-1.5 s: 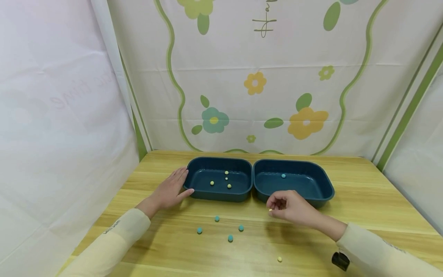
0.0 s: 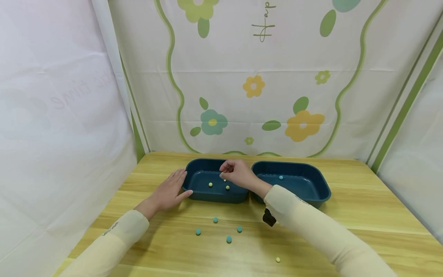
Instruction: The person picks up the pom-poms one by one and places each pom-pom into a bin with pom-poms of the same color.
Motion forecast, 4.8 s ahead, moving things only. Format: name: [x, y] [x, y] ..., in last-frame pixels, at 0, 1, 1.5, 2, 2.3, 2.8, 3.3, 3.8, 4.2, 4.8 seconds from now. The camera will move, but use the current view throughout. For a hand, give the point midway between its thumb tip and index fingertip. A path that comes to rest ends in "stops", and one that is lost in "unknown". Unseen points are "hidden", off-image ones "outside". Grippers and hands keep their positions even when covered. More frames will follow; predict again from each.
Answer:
small yellow pom-pom: [222, 174] hidden hidden [225, 188] stops
right hand: [220, 176] [215, 174] [215, 174] [215, 174] [217, 170] [223, 171] [230, 181] [245, 198] [257, 208] [274, 233]

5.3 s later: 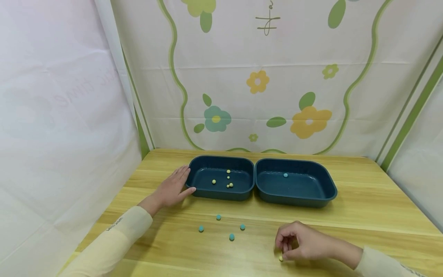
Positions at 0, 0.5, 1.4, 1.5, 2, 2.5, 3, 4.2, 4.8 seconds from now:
small yellow pom-pom: [281, 258] [281, 258] [281, 259] [281, 259] [278, 251] [269, 226] [256, 199] [224, 168] hidden

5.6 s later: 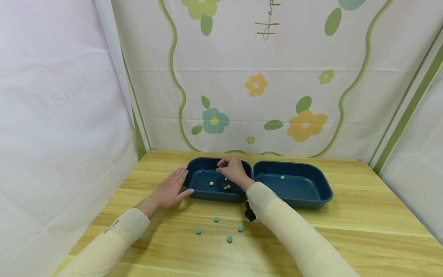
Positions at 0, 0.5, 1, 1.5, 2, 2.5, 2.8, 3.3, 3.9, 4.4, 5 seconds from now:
right hand: [216, 170] [217, 170] [222, 163] [240, 164] [266, 170] [302, 178] [318, 183] [326, 194] stops

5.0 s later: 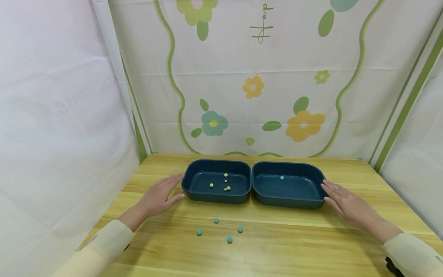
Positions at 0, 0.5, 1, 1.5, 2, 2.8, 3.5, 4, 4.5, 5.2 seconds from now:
blue pom-pom: [199, 232] [199, 232] [199, 232] [199, 232] [199, 232] [200, 232] [209, 224] [231, 209] [251, 193] [274, 176]
left hand: [182, 187] [189, 203] [204, 221] [203, 235] [201, 236] [200, 237] [211, 228] [233, 212] [253, 196] [277, 179]

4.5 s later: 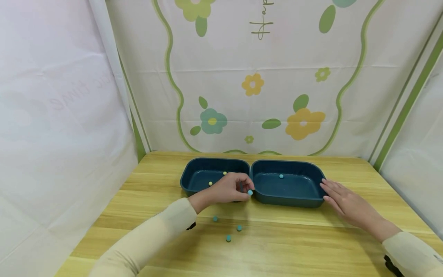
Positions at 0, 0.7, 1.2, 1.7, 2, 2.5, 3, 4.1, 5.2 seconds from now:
blue pom-pom: [250, 192] [273, 175] [277, 175] [276, 175] [276, 176] [276, 189] stops
left hand: [252, 196] [276, 178] [280, 177] [279, 177] [278, 176] [279, 175] [270, 173] [229, 207] [217, 222]

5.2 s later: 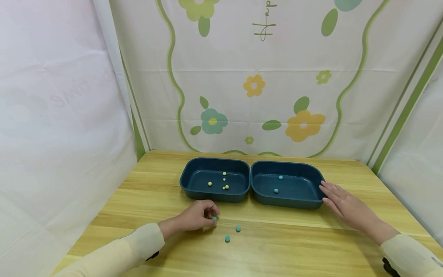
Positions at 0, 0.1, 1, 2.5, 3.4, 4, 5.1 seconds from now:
blue pom-pom: [214, 219] [214, 219] [214, 219] [238, 205] [262, 179] [269, 172] [272, 171]
left hand: [217, 222] [217, 223] [218, 224] [242, 208] [267, 182] [274, 174] [275, 172]

